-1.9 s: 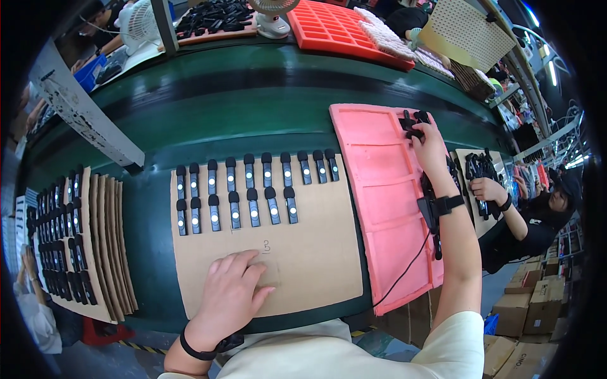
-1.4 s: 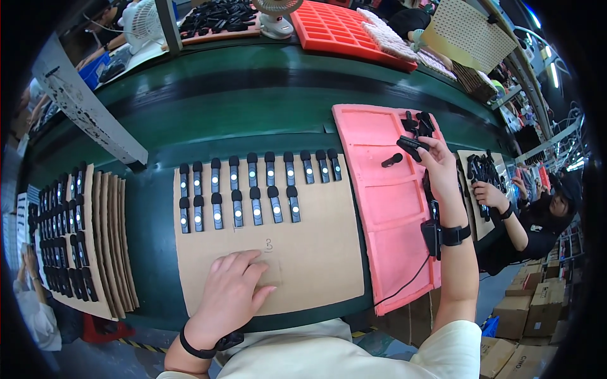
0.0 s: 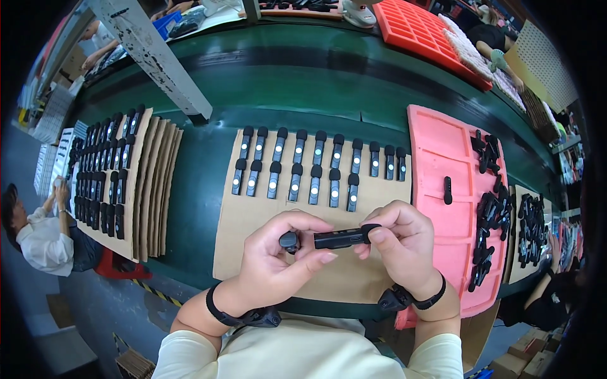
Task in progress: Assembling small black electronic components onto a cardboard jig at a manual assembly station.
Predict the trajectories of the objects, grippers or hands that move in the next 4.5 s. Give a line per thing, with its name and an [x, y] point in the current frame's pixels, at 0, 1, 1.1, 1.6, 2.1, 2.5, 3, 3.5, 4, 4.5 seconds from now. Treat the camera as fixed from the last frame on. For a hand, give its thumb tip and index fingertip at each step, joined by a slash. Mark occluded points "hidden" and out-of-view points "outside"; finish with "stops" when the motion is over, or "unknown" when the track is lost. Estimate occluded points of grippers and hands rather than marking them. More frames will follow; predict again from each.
black clip-on microphone: [345, 237] [355, 252] [356, 253] [340, 262] [375, 219] [375, 199] [373, 195] stops
black clip-on microphone: [289, 242] [314, 269] [316, 268] [303, 266] [288, 242] [291, 241] [287, 246] [304, 247] [314, 253] [327, 257]
left hand: [328, 257]/[325, 220] [341, 260]/[345, 242] [343, 261]/[346, 242] [340, 264]/[343, 243] [310, 255]/[309, 233] [304, 253]/[316, 234] [312, 257]/[321, 228] [322, 260]/[323, 232] [319, 261]/[324, 243] [321, 262]/[329, 242]
right hand: [370, 239]/[367, 228] [368, 245]/[371, 228] [366, 245]/[371, 230] [354, 245]/[353, 222] [377, 227]/[378, 211] [382, 217]/[383, 206] [377, 220]/[377, 205] [340, 262]/[343, 238] [342, 265]/[347, 241] [340, 265]/[346, 245]

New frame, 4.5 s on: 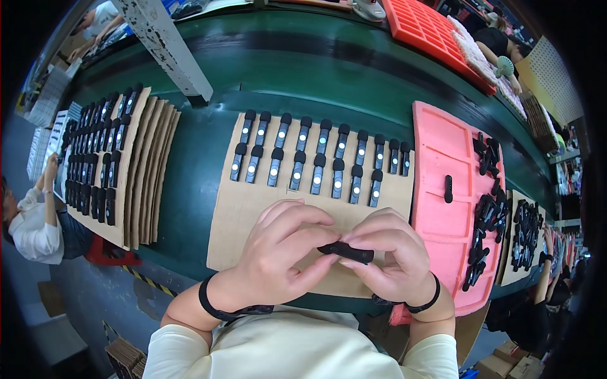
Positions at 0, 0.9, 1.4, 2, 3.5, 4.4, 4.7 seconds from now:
black clip-on microphone: [346, 252] [386, 201] [404, 193] stops
black clip-on microphone: [448, 189] [448, 189] [448, 188] [405, 209] [370, 238] [362, 259] [376, 274]
left hand: [323, 254]/[334, 235] [317, 261]/[320, 237] [317, 262]/[319, 239] [325, 257]/[328, 232] [349, 247]/[359, 230] [350, 264]/[361, 241] [357, 280]/[381, 257]
right hand: [344, 258]/[352, 239] [389, 224]/[389, 213] [434, 199]/[444, 189] [414, 224]/[425, 207] [369, 243]/[372, 222] [357, 285]/[377, 239] [363, 300]/[391, 251]

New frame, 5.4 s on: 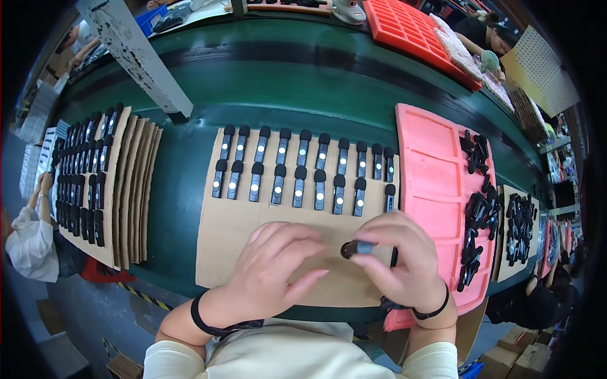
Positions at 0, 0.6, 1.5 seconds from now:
black clip-on microphone: [357, 248] [373, 216] [377, 199]
left hand: [316, 271]/[319, 252] [295, 279]/[297, 259] [282, 275]/[286, 257]
right hand: [354, 259]/[361, 237] [378, 236]/[378, 227] [445, 220]/[450, 208]

